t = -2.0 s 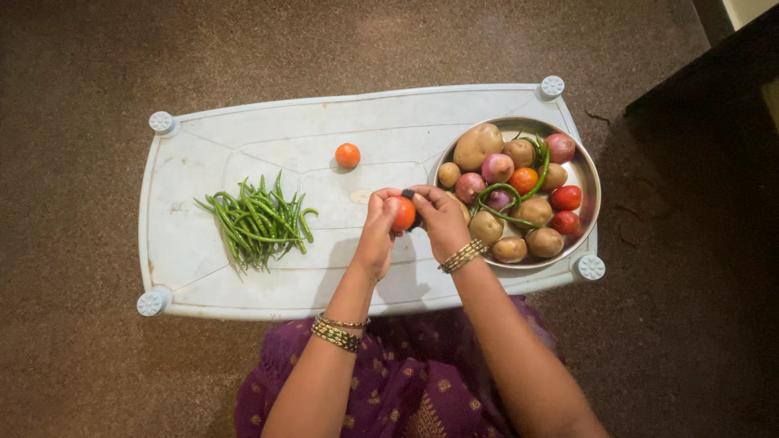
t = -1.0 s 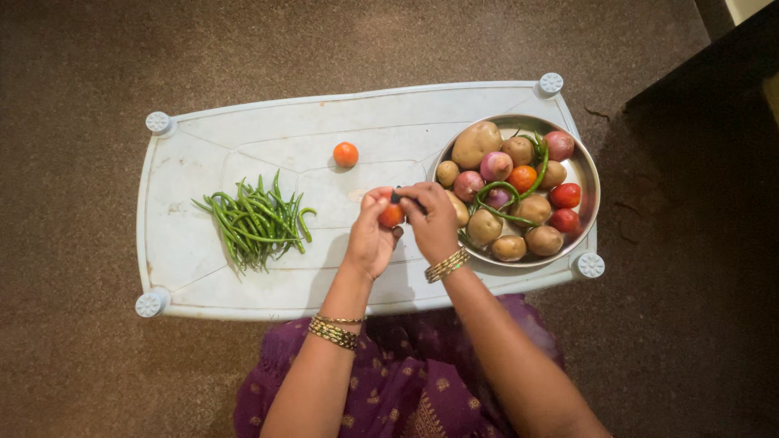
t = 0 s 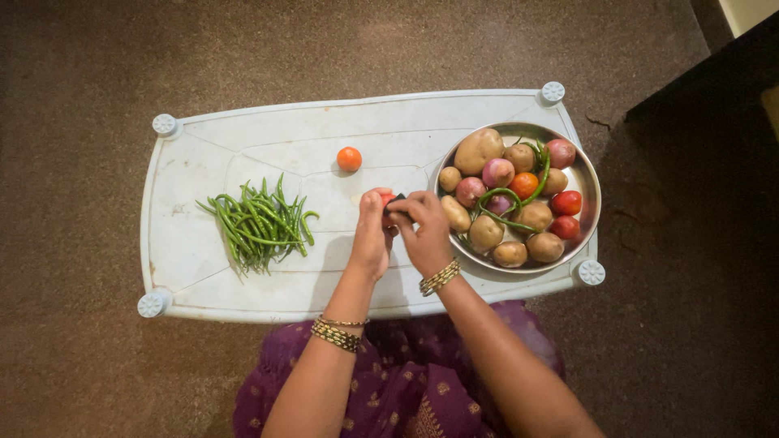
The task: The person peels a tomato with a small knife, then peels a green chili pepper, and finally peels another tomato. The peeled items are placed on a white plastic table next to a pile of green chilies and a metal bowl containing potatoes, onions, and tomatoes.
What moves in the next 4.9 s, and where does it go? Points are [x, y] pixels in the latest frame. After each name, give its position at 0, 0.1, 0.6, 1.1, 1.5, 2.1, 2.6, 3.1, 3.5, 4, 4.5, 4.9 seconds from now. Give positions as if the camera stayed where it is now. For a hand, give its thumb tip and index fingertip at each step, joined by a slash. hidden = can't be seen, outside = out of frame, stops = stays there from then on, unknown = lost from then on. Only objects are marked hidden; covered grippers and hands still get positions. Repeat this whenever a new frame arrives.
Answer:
red tomato: [386, 202] [402, 219] [386, 206] [397, 208] [395, 219] [383, 202] [414, 218] [381, 204] [399, 218] [401, 219] [385, 205] [403, 212]
small black scrubbing pad: [394, 202] [403, 202] [398, 200] [414, 212] [401, 198] [383, 218] [424, 208] [385, 212] [400, 201] [403, 200] [399, 205] [419, 209]
left hand: [371, 195]/[387, 192] [386, 199]/[401, 200] [367, 195]/[383, 187] [384, 197]/[393, 191] [384, 199]/[391, 194] [366, 195]/[375, 189] [410, 211]/[408, 201] [365, 198]/[376, 191] [384, 201]/[394, 199] [387, 201]/[393, 201] [369, 194]/[379, 187] [394, 202]/[398, 196]
right hand: [395, 216]/[394, 208] [409, 201]/[407, 197] [401, 209]/[403, 203] [416, 205]/[414, 198] [400, 212]/[400, 204] [392, 225]/[386, 210] [425, 199]/[418, 194] [385, 228]/[381, 222] [407, 205]/[404, 197] [410, 206]/[408, 200] [405, 211]/[404, 206] [419, 200]/[416, 191]

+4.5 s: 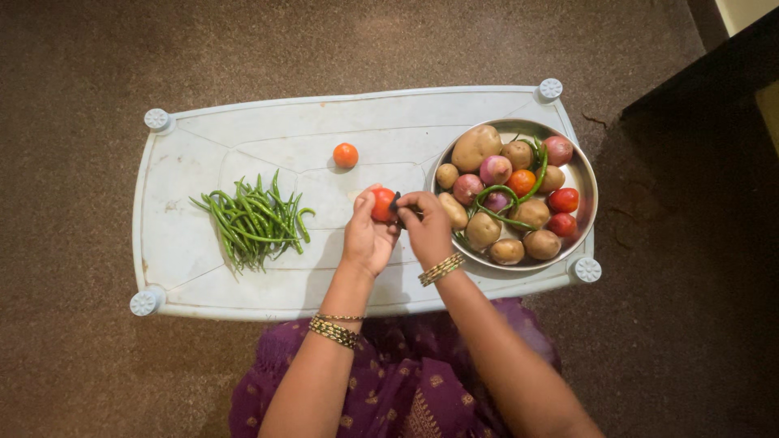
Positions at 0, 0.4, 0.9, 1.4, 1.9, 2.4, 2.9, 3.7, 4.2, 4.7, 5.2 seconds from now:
red tomato: [382, 204] [400, 211] [382, 201] [407, 214] [375, 199] [379, 200] [402, 212] [383, 198] [402, 212] [374, 203] [407, 213]
small black scrubbing pad: [396, 204] [416, 208] [385, 207] [418, 208] [382, 218] [394, 209] [413, 200] [393, 199] [410, 197] [385, 211] [417, 205]
left hand: [366, 192]/[375, 186] [391, 201]/[395, 195] [365, 194]/[380, 190] [402, 208]/[397, 198] [355, 193]/[368, 186] [361, 196]/[375, 188] [393, 207]/[396, 197] [375, 195]/[385, 192] [389, 200]/[393, 196] [358, 194]/[364, 188] [394, 201]/[398, 197]
right hand: [402, 210]/[401, 205] [416, 199]/[413, 190] [385, 221]/[382, 214] [421, 196]/[414, 194] [383, 227]/[382, 222] [402, 212]/[400, 209] [418, 200]/[413, 190] [392, 216]/[387, 207] [419, 197]/[414, 191] [392, 221]/[390, 213] [420, 200]/[415, 192]

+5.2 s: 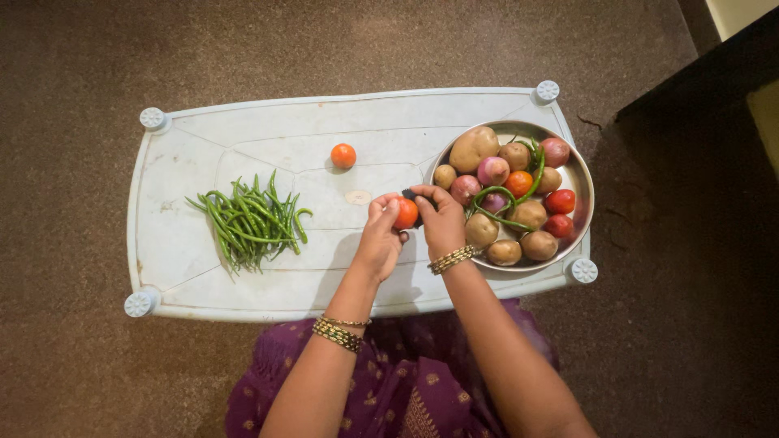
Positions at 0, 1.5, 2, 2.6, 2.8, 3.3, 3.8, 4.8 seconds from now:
red tomato: [404, 213] [378, 201] [397, 211] [381, 203] [382, 206] [399, 210] [382, 201] [377, 201]
small black scrubbing pad: [414, 204] [385, 206] [412, 210] [388, 209] [394, 208] [410, 205] [387, 207] [385, 210]
left hand: [390, 200]/[395, 197] [363, 194]/[376, 190] [386, 203]/[392, 195] [363, 196]/[376, 191] [365, 196]/[378, 190] [386, 199]/[392, 196] [365, 194]/[377, 189] [359, 193]/[368, 186]
right hand: [416, 199]/[412, 191] [387, 218]/[385, 211] [414, 203]/[411, 197] [390, 220]/[387, 213] [403, 216]/[399, 211] [416, 204]/[413, 195] [388, 221]/[381, 214] [390, 222]/[386, 215]

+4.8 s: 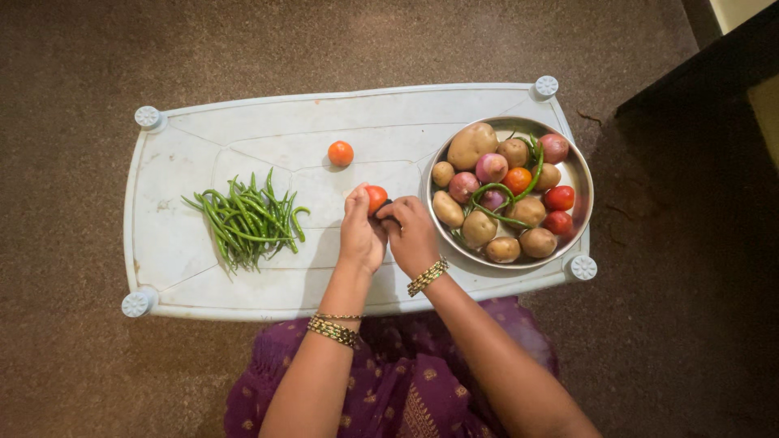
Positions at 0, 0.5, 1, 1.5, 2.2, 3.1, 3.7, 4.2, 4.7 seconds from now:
red tomato: [375, 200] [403, 212] [377, 200] [402, 218] [377, 203] [390, 217] [396, 212] [378, 201] [391, 217]
small black scrubbing pad: [383, 209] [415, 206] [382, 207] [403, 198] [386, 210] [394, 196] [412, 214] [382, 206] [395, 198]
left hand: [357, 191]/[366, 185] [395, 202]/[399, 197] [360, 193]/[371, 187] [391, 198]/[401, 198] [358, 194]/[369, 195] [376, 200]/[385, 195] [388, 203]/[393, 196] [364, 194]/[379, 192] [375, 196]/[393, 198]
right hand: [388, 221]/[384, 214] [417, 198]/[414, 192] [383, 221]/[379, 216] [410, 201]/[405, 196] [390, 220]/[387, 213] [398, 210]/[394, 201] [413, 203]/[410, 197] [383, 221]/[379, 216] [399, 208]/[393, 201]

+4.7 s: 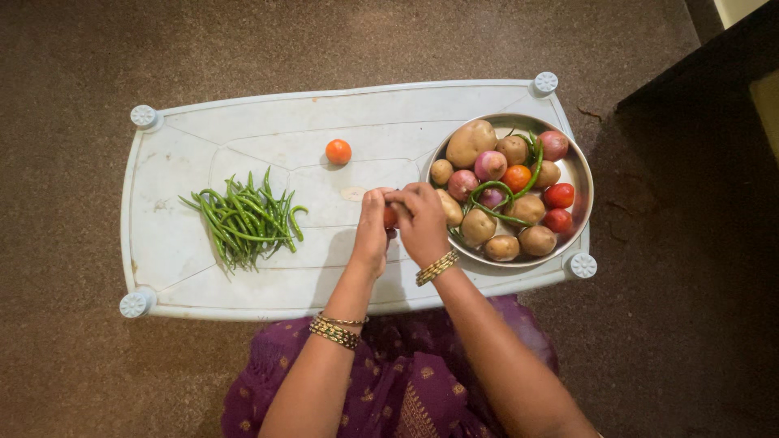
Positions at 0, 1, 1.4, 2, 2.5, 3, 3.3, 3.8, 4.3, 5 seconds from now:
red tomato: [389, 215] [382, 205] [383, 214] [394, 217] [377, 202] [385, 204] [394, 206] [377, 199] [397, 212] [367, 202]
small black scrubbing pad: [393, 196] [398, 214] [390, 195] [391, 202] [391, 207] [401, 214] [410, 210] [408, 206] [406, 203] [378, 215]
left hand: [373, 193]/[391, 196] [370, 193]/[373, 188] [371, 195]/[380, 191] [379, 194]/[390, 197] [367, 195]/[365, 189] [373, 198]/[377, 187] [383, 197]/[383, 192] [359, 192]/[376, 189] [395, 202]/[390, 194] [348, 193]/[356, 186]
right hand: [397, 206]/[391, 199] [398, 206]/[398, 197] [390, 208]/[386, 197] [399, 203]/[392, 195] [393, 207]/[397, 203] [403, 203]/[402, 195] [411, 196]/[408, 189] [379, 217]/[375, 208] [409, 192]/[400, 194] [378, 220]/[379, 215]

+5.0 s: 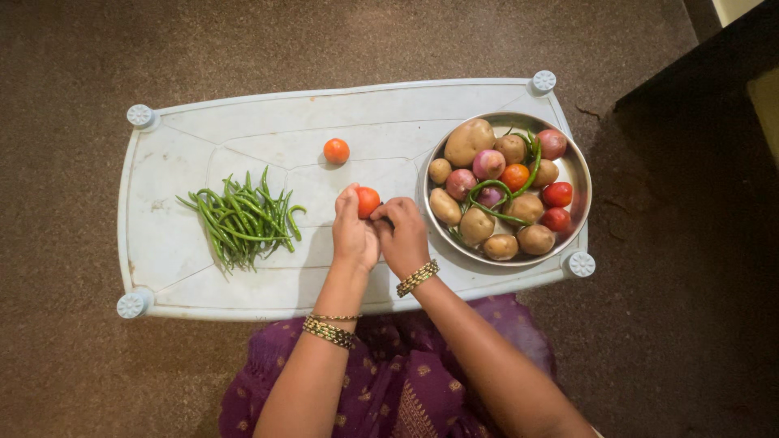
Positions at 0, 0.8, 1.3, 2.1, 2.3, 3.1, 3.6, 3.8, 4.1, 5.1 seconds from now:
red tomato: [366, 202] [383, 207] [380, 198] [373, 201] [370, 201] [381, 205] [380, 198] [394, 214] [403, 211] [391, 208]
small black scrubbing pad: [377, 214] [397, 207] [391, 207] [379, 207] [381, 218] [397, 210] [405, 206] [408, 204] [413, 202] [409, 213]
left hand: [347, 193]/[355, 185] [371, 195]/[376, 189] [362, 193]/[377, 189] [355, 192]/[364, 190] [351, 192]/[361, 184] [369, 193]/[377, 189] [363, 192]/[375, 188] [382, 193]/[392, 192] [407, 207]/[394, 195] [378, 200]/[386, 192]
right hand: [377, 219]/[378, 214] [400, 203]/[398, 195] [382, 214]/[380, 205] [380, 218]/[381, 212] [382, 220]/[383, 215] [395, 206]/[395, 194] [383, 214]/[379, 204] [398, 203]/[393, 193] [415, 191]/[409, 186] [408, 197]/[406, 191]

